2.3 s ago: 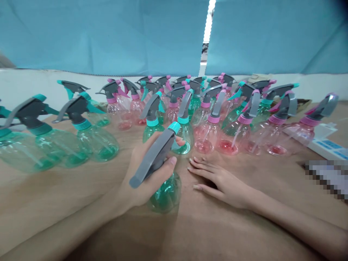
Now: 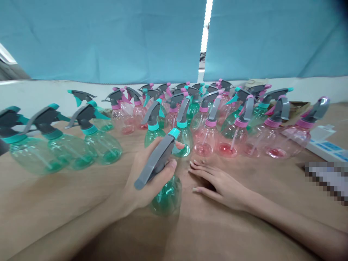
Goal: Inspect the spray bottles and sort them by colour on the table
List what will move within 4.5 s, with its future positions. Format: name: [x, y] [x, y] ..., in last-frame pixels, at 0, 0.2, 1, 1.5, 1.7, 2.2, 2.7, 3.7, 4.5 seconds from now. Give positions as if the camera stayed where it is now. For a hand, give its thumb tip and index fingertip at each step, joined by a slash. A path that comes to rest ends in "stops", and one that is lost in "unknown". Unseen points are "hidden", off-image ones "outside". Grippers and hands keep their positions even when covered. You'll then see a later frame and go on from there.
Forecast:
green spray bottle: [165, 178] [159, 178] [137, 178] [126, 149] [129, 145] [129, 140] [127, 135] stops
green spray bottle: [154, 131] [154, 131] [154, 131] [154, 131] [154, 131] [154, 131] [154, 131] [153, 142] [178, 180]
right hand: [196, 193]/[188, 171] [196, 197]/[189, 172] [134, 204]/[147, 169] [119, 167]/[131, 141] [123, 161]/[130, 135] [126, 153]/[127, 125] [141, 156]/[141, 141] [147, 145]/[156, 129] [184, 213]/[186, 171]

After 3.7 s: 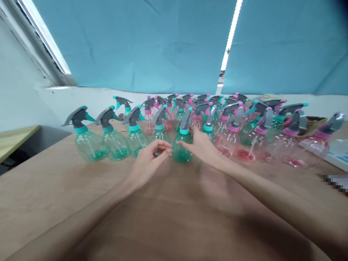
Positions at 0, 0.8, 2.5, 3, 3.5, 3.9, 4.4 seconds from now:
green spray bottle: [183, 139] [213, 167] [216, 166] [216, 165] [216, 165] [217, 165] [213, 162]
left hand: [172, 149]/[171, 149] [229, 151]/[231, 141] [226, 154]/[232, 146] unknown
right hand: [179, 142]/[185, 129] [219, 193]/[217, 163] [227, 183]/[218, 167] stops

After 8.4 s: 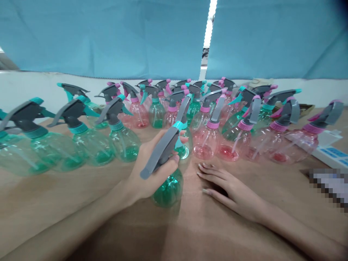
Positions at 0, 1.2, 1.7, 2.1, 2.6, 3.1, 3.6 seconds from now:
left hand: [177, 158]/[185, 139] [180, 155]/[185, 142] [180, 156]/[185, 141] [178, 157]/[187, 140] [174, 157]/[180, 154] [178, 155]/[185, 144] [179, 156]/[184, 142]

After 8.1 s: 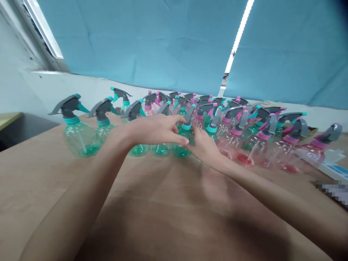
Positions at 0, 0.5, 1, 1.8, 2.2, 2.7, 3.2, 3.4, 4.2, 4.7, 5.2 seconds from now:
green spray bottle: [210, 134] [210, 134] [210, 134] [209, 137] [215, 158] [216, 171] [214, 165] [211, 161] stops
left hand: [189, 141]/[185, 124] [190, 140]/[185, 123] [193, 142]/[187, 122] [197, 147]/[194, 131] [224, 160]/[214, 130] [236, 156]/[236, 146] [226, 152]/[229, 142] [222, 151]/[229, 136] [217, 152]/[227, 137] unknown
right hand: [182, 143]/[187, 127] [186, 146]/[189, 126] [216, 144]/[220, 139] [204, 141]/[212, 130] [206, 165]/[213, 151] [203, 193]/[210, 164] [220, 192]/[212, 168] [221, 195]/[212, 167] [220, 193]/[212, 168] stops

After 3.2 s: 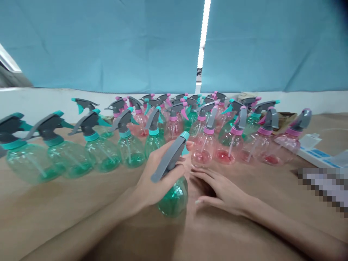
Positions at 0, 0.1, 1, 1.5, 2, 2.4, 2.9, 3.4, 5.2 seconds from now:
green spray bottle: [172, 181] [170, 175] [172, 171] stops
left hand: [186, 163]/[192, 150] [182, 162]/[191, 142] [179, 164]/[190, 144] unknown

